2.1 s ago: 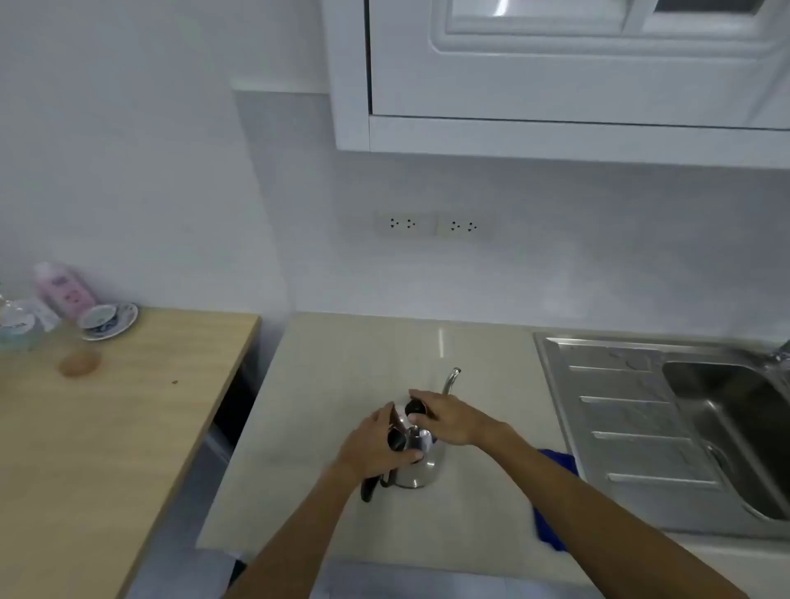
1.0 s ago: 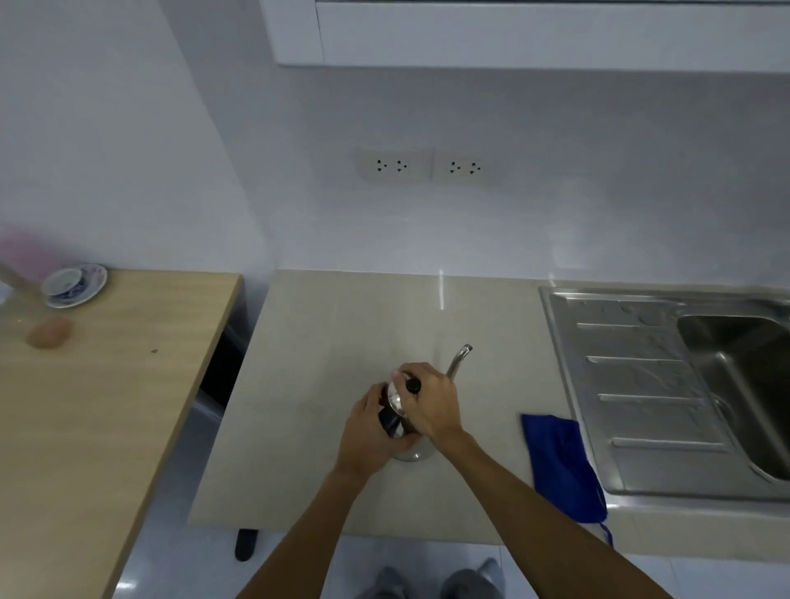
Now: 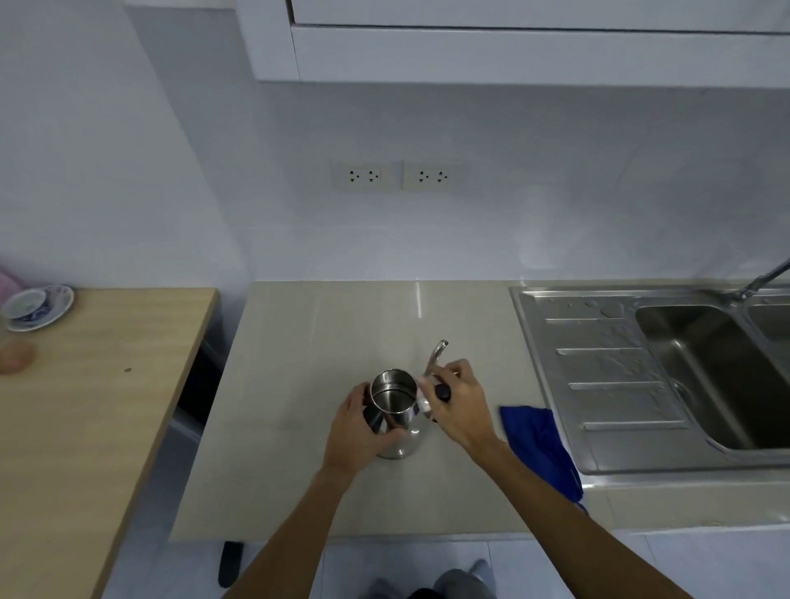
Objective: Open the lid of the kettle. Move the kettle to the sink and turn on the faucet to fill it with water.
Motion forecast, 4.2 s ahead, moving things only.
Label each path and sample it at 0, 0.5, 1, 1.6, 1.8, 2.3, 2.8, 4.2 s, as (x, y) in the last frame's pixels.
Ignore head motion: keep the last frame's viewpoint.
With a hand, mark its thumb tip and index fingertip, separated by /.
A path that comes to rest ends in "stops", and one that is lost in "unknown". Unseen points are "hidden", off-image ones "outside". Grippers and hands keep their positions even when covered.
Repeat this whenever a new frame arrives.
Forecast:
stainless steel gooseneck kettle: (396, 417) (398, 416) (397, 414) (397, 417) (395, 416) (424, 405) (621, 407) outside
steel kettle lid with black knob: (438, 394) (463, 456) (460, 462) stops
left hand: (406, 431)/(378, 390) (406, 432)/(376, 390) (405, 432)/(375, 387) (369, 409)/(360, 428) (368, 409)/(361, 448) (403, 398)/(395, 429) (597, 386)/(585, 413) (785, 331)/outside
right hand: (421, 379)/(432, 369) (452, 443)/(460, 432) (459, 480)/(462, 455) (427, 382)/(415, 398) (422, 385)/(408, 395) (454, 374)/(439, 383) (661, 390)/(637, 390) outside

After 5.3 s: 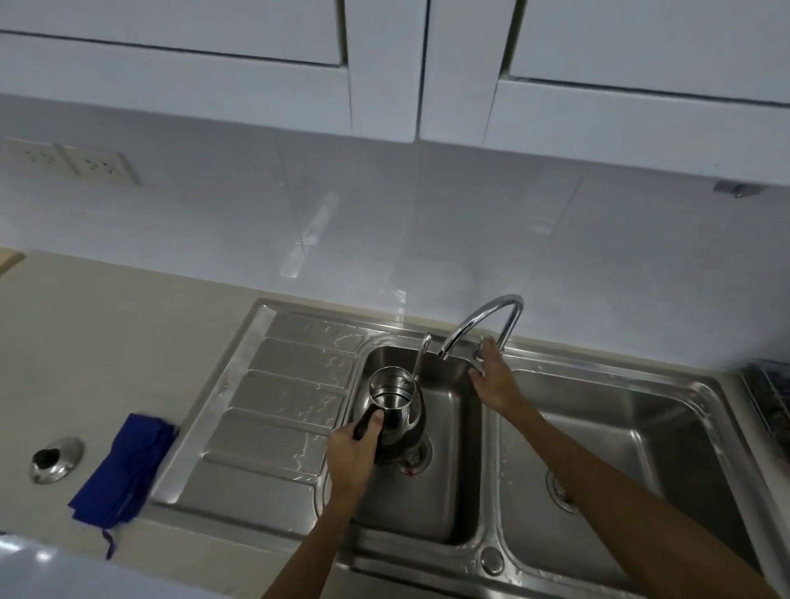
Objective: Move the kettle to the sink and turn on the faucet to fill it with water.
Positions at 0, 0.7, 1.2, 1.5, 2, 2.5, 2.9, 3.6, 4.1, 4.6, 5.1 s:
stainless steel gooseneck kettle: (395, 414) (429, 393) (433, 386) (433, 385) (434, 384) (436, 383) (432, 385) stops
chrome faucet lever: (480, 354) (483, 335) stops
left hand: (379, 416)/(378, 448) (418, 393)/(417, 419) (423, 387)/(424, 407) (423, 386)/(424, 408) (424, 385)/(423, 408) (424, 380)/(425, 400) (422, 383)/(421, 404) (414, 403)/(429, 417) (428, 407)/(442, 423) stops
right hand: (473, 371)/(486, 341) (472, 363)/(483, 328) (473, 359)/(481, 324) (472, 359)/(481, 323) (474, 358)/(481, 323) (475, 358)/(481, 324) (463, 362)/(456, 365) (464, 384)/(441, 400) stops

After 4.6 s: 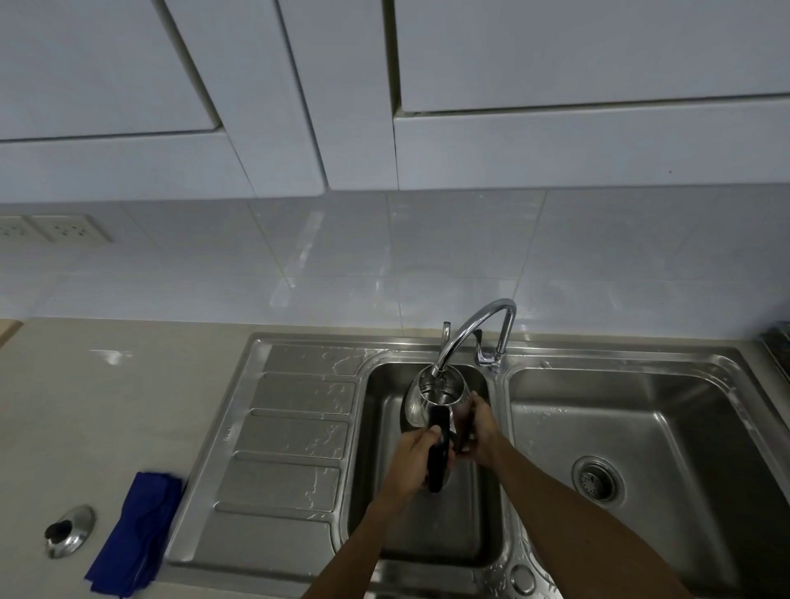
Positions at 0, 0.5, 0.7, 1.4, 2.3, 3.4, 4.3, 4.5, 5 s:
right hand: (469, 392)/(448, 412) (468, 391)/(445, 410) (469, 392)/(447, 410) (471, 394)/(453, 407) (470, 392)/(453, 406) (469, 391)/(453, 405) (468, 388)/(461, 401) stops

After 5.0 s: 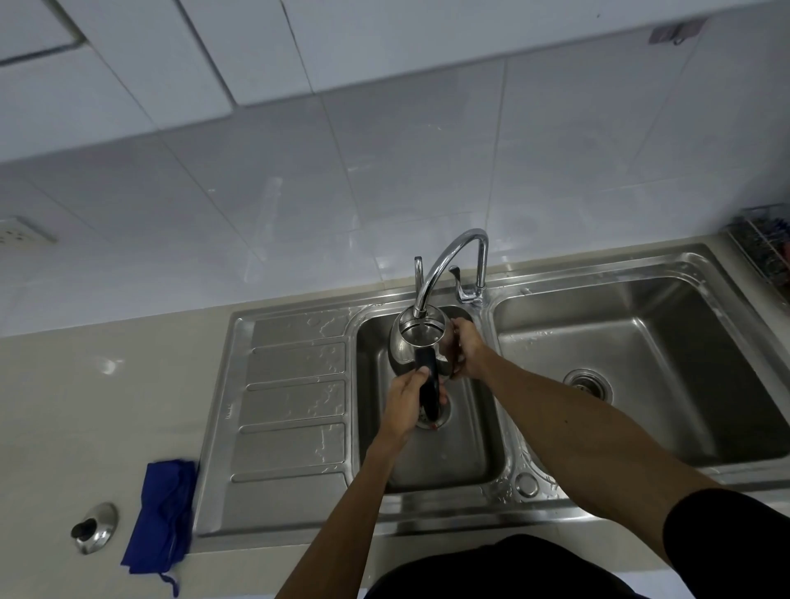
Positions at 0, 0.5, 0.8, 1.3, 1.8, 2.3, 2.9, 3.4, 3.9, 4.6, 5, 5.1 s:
stainless steel gooseneck kettle: (422, 347) (424, 349) (425, 350) (423, 350) (423, 349) (424, 350) (423, 351) (420, 351) (421, 345) (423, 344) (420, 353) (414, 364)
left hand: (424, 371)/(441, 381) (425, 372)/(443, 384) (425, 373)/(443, 387) (423, 370)/(440, 385) (423, 369)/(440, 380) (424, 369)/(440, 383) (423, 370)/(439, 387) (413, 369)/(433, 384) (412, 353)/(426, 376) (411, 352)/(426, 374) (408, 362)/(423, 382) (405, 372)/(420, 391)
right hand: (452, 323)/(449, 337) (453, 325)/(445, 338) (454, 326)/(443, 341) (452, 330)/(435, 347) (451, 330)/(436, 350) (450, 332)/(434, 351) (451, 332)/(436, 349) (450, 337)/(436, 351) (454, 308)/(447, 315) (459, 293)/(453, 272) (464, 299)/(458, 270) (463, 303)/(454, 292)

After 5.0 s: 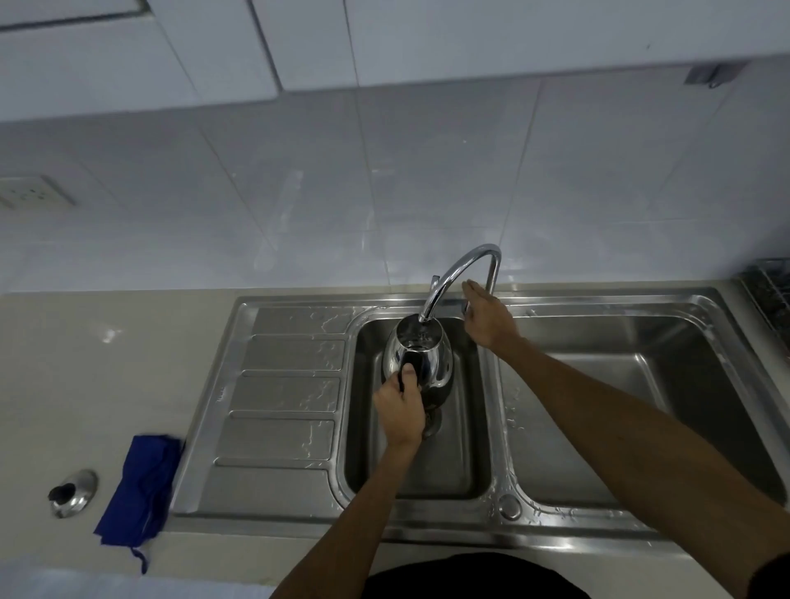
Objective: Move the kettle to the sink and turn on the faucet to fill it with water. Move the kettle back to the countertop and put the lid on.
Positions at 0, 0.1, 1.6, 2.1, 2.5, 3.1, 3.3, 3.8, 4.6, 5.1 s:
stainless steel gooseneck kettle: (420, 361) (413, 370) outside outside outside outside outside outside outside outside
steel kettle lid with black knob: (73, 493) (73, 493) (73, 493) (73, 493) (73, 493) (73, 493) (73, 493) (73, 493) (67, 484) outside
left hand: (407, 368)/(420, 390) (403, 378)/(415, 399) outside outside outside outside outside outside outside outside
right hand: (470, 312)/(468, 283) (469, 316)/(461, 304) (65, 500)/(14, 543) outside outside (31, 429)/(28, 428) (32, 424)/(25, 425) (38, 477)/(67, 459) (30, 491)/(45, 475) outside

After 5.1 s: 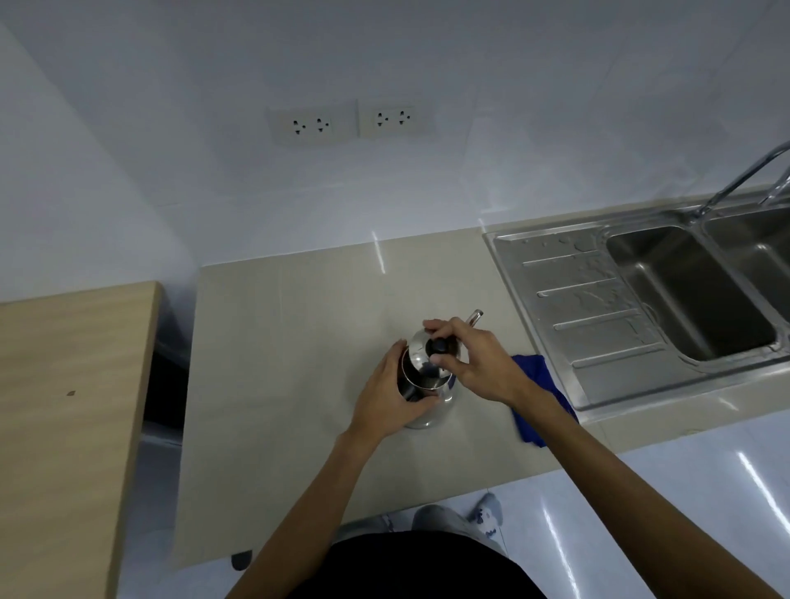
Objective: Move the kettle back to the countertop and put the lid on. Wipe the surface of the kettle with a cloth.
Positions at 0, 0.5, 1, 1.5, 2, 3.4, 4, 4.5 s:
stainless steel gooseneck kettle: (426, 389) (422, 390) (423, 388) (423, 388) (418, 374) (443, 366) (437, 360) (433, 360)
blue cloth: (541, 395) (541, 395) (541, 395) (541, 395) (541, 395) (519, 383) (448, 365) (449, 360)
left hand: (443, 396)/(412, 344) (442, 398)/(406, 344) (442, 394)/(409, 341) (444, 392)/(408, 341) (447, 380)/(398, 348) (428, 331)/(433, 328) stops
right hand: (435, 358)/(437, 342) (428, 367)/(426, 353) (429, 364)/(430, 350) (428, 365)/(427, 349) (427, 355)/(418, 329) (514, 373)/(517, 353) (463, 357)/(452, 340) (451, 364)/(455, 344)

